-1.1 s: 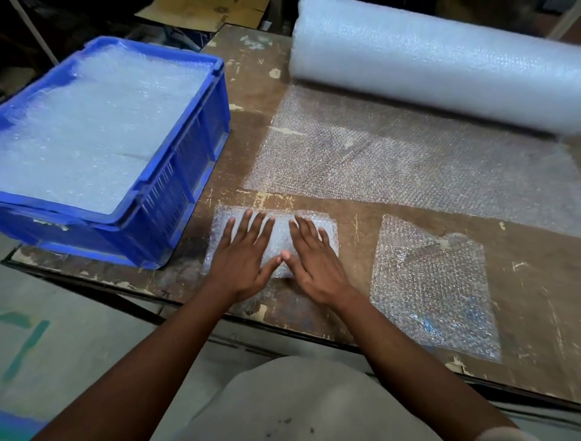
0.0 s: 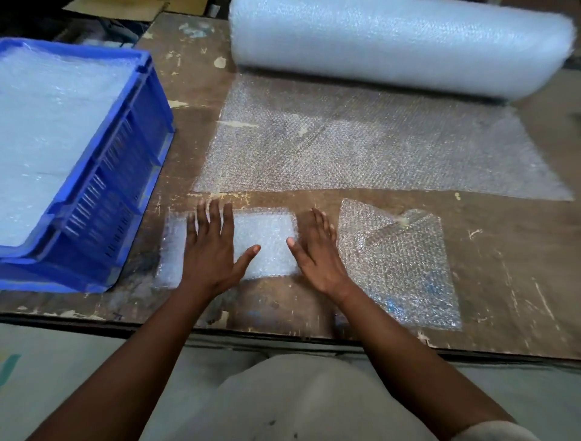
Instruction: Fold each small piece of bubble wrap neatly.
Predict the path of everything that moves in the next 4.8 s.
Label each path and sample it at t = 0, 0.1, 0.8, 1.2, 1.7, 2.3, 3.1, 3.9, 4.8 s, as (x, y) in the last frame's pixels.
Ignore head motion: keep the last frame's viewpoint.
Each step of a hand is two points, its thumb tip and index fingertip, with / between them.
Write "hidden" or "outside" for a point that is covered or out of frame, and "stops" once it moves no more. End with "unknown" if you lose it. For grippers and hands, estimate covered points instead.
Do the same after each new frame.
small clear bubble wrap sheet: (396, 264) (396, 264) (395, 264) (400, 264) (393, 265) (403, 262) (382, 245) (386, 247) (393, 246)
left hand: (255, 243)/(225, 203) (282, 258)/(265, 217) (366, 323)/(361, 296) (361, 314)/(363, 290) (368, 322)/(368, 306) (366, 285)/(360, 290) (344, 218)/(340, 219) (395, 249)/(366, 214) (385, 262)/(381, 233)
right hand: (290, 238)/(308, 209) (317, 254)/(331, 223) (451, 323)/(446, 317) (458, 323)/(456, 312) (440, 323)/(447, 308) (469, 297)/(471, 295) (440, 228)/(443, 229) (416, 246)/(424, 221) (426, 268)/(427, 263)

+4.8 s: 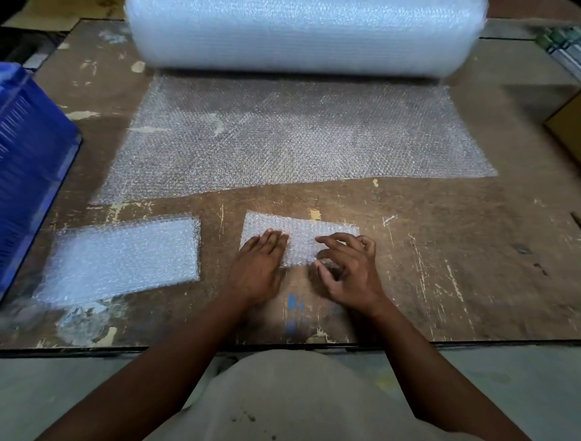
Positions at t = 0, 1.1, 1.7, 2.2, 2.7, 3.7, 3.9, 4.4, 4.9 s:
stack of folded bubble wrap: (123, 260) (123, 260) (123, 260) (123, 260) (117, 258) (183, 241) (238, 230) (445, 209) outside
small clear bubble wrap sheet: (300, 241) (120, 220) (117, 257) hidden hidden hidden hidden hidden hidden
left hand: (285, 260)/(284, 230) (50, 237)/(90, 203) (111, 302)/(103, 254) (119, 302)/(111, 258) (120, 293)/(111, 253) (147, 272)/(173, 245) (200, 257)/(226, 233) (391, 219)/(426, 207) outside
right hand: (319, 262)/(320, 257) (185, 220)/(155, 207) (141, 298)/(147, 253) (148, 288)/(137, 253) (145, 284)/(147, 275) (209, 267)/(208, 247) (264, 263)/(262, 240) (462, 257)/(465, 232) outside

